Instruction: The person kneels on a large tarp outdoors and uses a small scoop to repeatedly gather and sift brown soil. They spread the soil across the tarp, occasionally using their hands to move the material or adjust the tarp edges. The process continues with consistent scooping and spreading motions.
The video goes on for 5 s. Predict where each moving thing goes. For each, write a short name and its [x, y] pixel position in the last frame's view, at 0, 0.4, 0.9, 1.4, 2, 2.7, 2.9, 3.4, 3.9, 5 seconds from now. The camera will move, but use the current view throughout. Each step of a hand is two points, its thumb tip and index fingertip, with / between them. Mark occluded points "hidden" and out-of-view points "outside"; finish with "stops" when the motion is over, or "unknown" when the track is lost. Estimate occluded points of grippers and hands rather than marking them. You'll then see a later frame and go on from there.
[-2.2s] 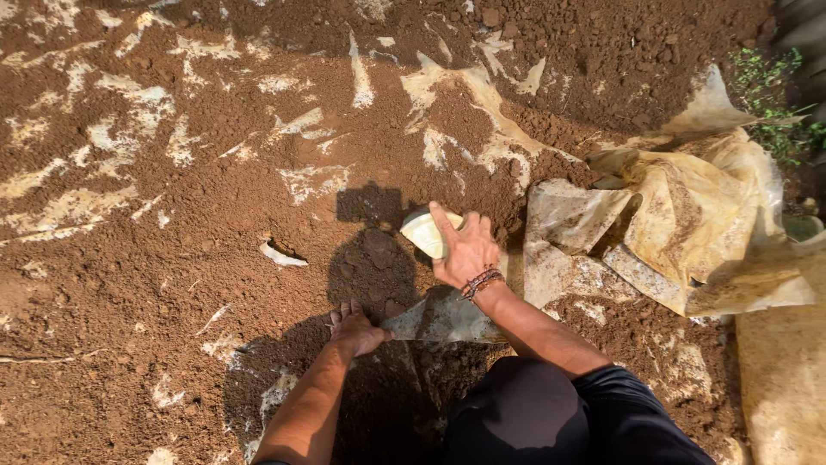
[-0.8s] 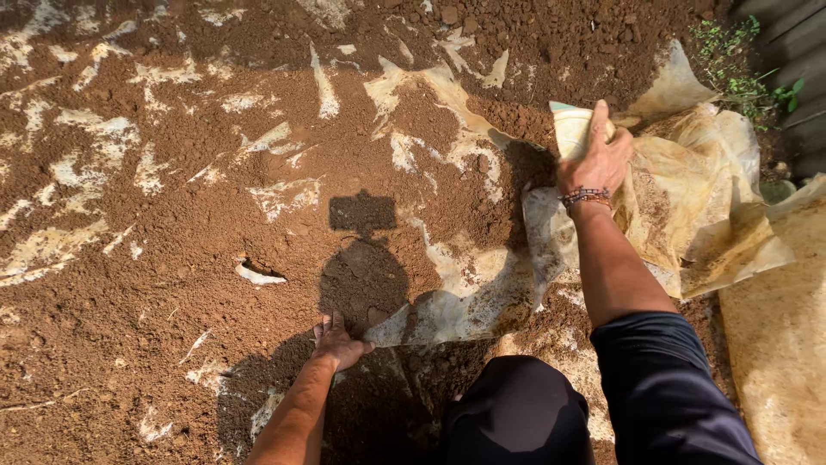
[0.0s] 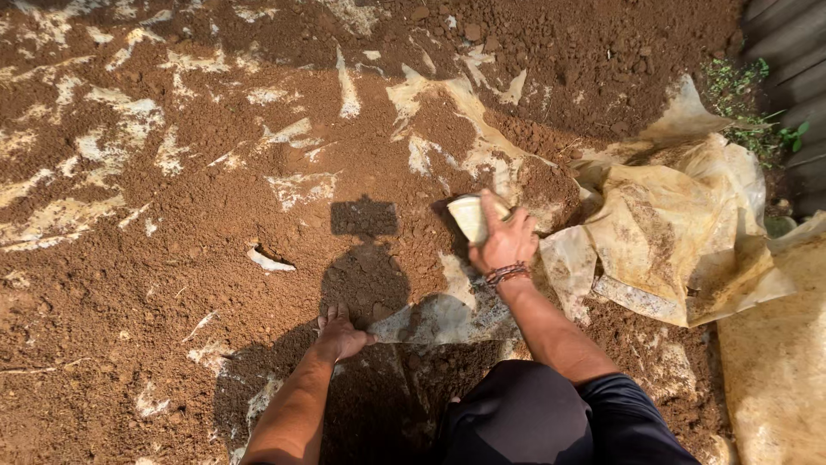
pale yellow plastic scoop: [474, 217] [480, 198] [463, 202] [497, 226] [388, 246] [477, 183] [487, 174] [419, 227] [443, 265] [495, 124]
left hand: [376, 339]/[346, 310] [378, 338]/[345, 307] [381, 337]/[344, 304] [383, 339]/[346, 306] [382, 335]/[343, 317] [396, 288]/[338, 227] [398, 288]/[344, 229] [412, 270]/[370, 228] [413, 264]/[393, 202] unknown
right hand: [479, 252]/[488, 195] [479, 228]/[493, 173] [467, 230]/[475, 175] [498, 250]/[513, 199] [415, 257]/[395, 213] [486, 181]/[492, 144] [492, 176]/[497, 137] [427, 224]/[426, 196] [482, 270]/[482, 266] [511, 121]/[541, 126]

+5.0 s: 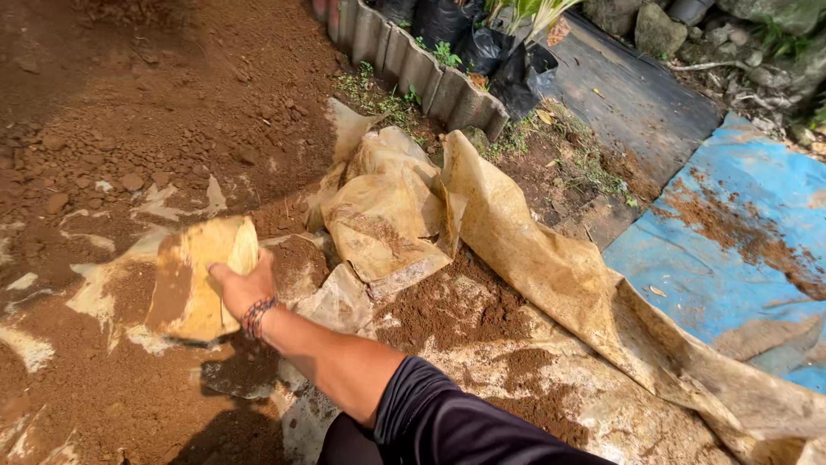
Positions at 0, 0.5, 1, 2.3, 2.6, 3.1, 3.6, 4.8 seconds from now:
pale yellow plastic scoop: [203, 278] [176, 372] [234, 337] [194, 291] [195, 400] [152, 300] [220, 377] [286, 368]
right hand: [208, 271]/[258, 245] [201, 401]/[199, 343] [248, 354]/[246, 300] [228, 315]/[187, 269] [240, 384]/[173, 373] [189, 321]/[152, 283] [253, 368]/[186, 362] [297, 363]/[290, 319]

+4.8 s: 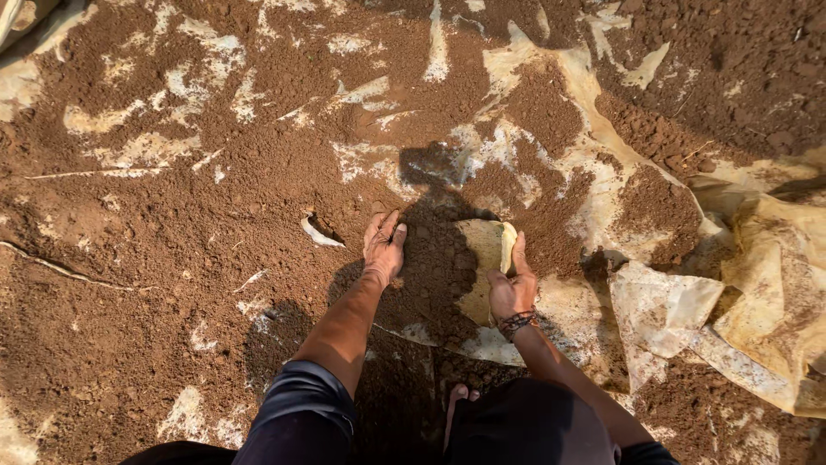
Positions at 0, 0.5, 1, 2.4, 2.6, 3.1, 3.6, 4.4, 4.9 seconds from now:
pale yellow plastic scoop: [481, 265] [479, 244] [557, 100] [475, 301] [438, 295] [404, 272] [558, 46] [384, 207] [340, 258]
left hand: [405, 228]/[395, 210] [465, 238]/[443, 220] [332, 247]/[308, 230] [387, 269]/[370, 243] [381, 259]/[370, 232] [389, 255]/[384, 232] [287, 242]/[262, 220] [358, 285]/[332, 273] [334, 290]/[298, 267]
right hand: [494, 271]/[525, 230] [495, 266]/[516, 225] [607, 108]/[569, 109] [472, 297]/[524, 280] [438, 296]/[487, 288] [409, 272]/[438, 253] [598, 52]/[584, 79] [396, 228]/[373, 176] [379, 268]/[320, 253]

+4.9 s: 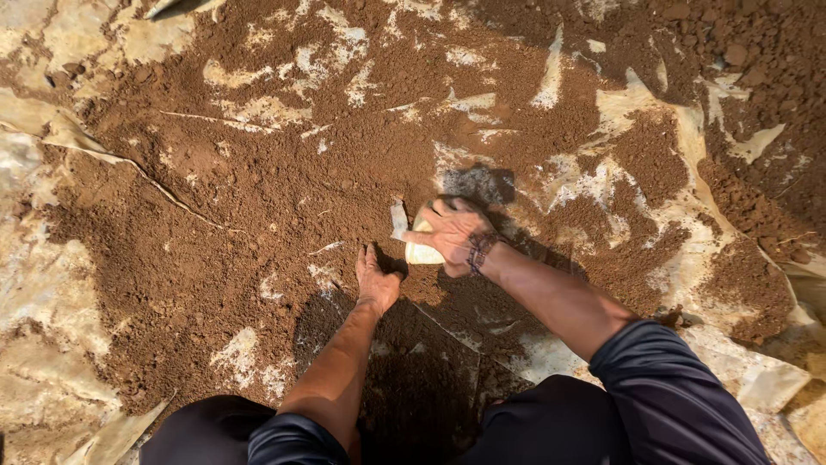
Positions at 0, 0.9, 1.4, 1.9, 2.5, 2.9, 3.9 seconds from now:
pale yellow plastic scoop: [423, 242] [515, 224] [530, 237] [506, 253] [501, 273] [733, 87] [442, 189]
left hand: [399, 273]/[369, 244] [444, 293]/[433, 260] [442, 272]/[424, 245] [470, 257]/[453, 239] [437, 235]/[424, 203] [386, 231]/[370, 218] [277, 224]/[278, 223]
right hand: [459, 260]/[405, 233] [524, 248]/[515, 198] [530, 230]/[531, 194] [516, 241]/[516, 217] [545, 276]/[535, 269] [768, 83]/[816, 88] [445, 197]/[444, 117]

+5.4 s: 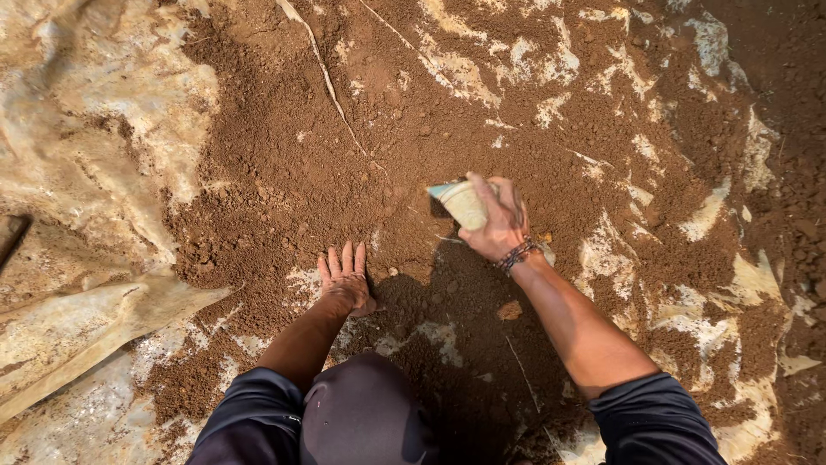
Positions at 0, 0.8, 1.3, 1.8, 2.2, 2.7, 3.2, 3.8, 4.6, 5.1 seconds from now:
pale yellow plastic scoop: [462, 203] [417, 207] [478, 237] [521, 288] [521, 293] [470, 304] [471, 292] [660, 244] [450, 274] [450, 269]
left hand: [379, 299]/[360, 242] [384, 300]/[366, 239] [387, 298]/[369, 264] [378, 221]/[367, 201] [424, 246]/[423, 227] [449, 258]/[445, 238] [450, 248]/[450, 219] [394, 242]/[372, 219] [334, 210]/[313, 189] [344, 214]/[335, 199]
right hand: [463, 233]/[470, 177] [427, 226]/[410, 183] [485, 248]/[509, 198] [527, 296]/[559, 269] [536, 297]/[556, 272] [483, 313]/[508, 297] [495, 305]/[476, 297] [693, 252]/[667, 251] [466, 259]/[476, 252] [462, 263]/[489, 256]

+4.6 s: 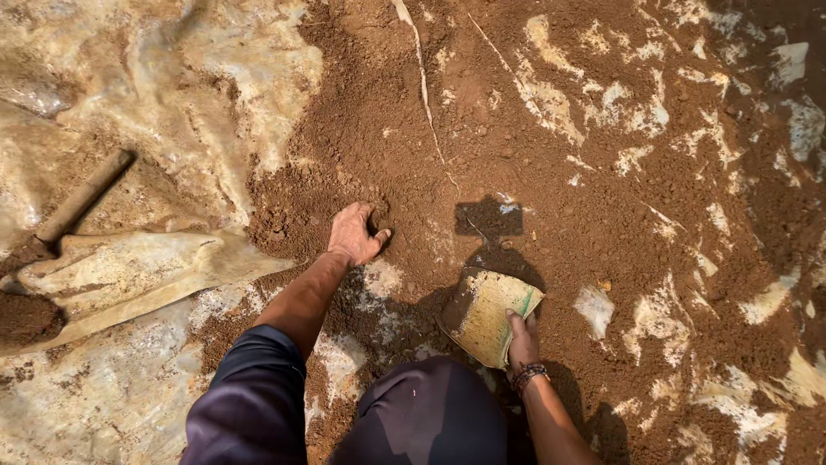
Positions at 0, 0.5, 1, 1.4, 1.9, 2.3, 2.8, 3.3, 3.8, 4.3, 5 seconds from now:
pale yellow plastic scoop: [489, 316] [487, 309] [532, 307] [537, 265] [480, 280] [484, 284] [457, 302] [525, 319] [803, 416] [693, 355] [669, 368]
left hand: [381, 226]/[362, 199] [392, 232]/[384, 214] [417, 223]/[408, 196] [442, 285]/[445, 273] [394, 254]/[382, 231] [425, 289]/[423, 265] [433, 296]/[427, 266] [407, 247]/[403, 221] [443, 293]/[432, 269] [481, 229]/[456, 205] [608, 253]/[590, 215]
right hand: [511, 307]/[518, 298] [504, 308]/[529, 303] [547, 309]/[586, 287] [532, 275]/[586, 237] [472, 307]/[494, 255] [489, 311]/[513, 259] [472, 303]/[499, 275] [552, 332]/[543, 316] outside [666, 368]/[733, 349] [652, 391]/[698, 357]

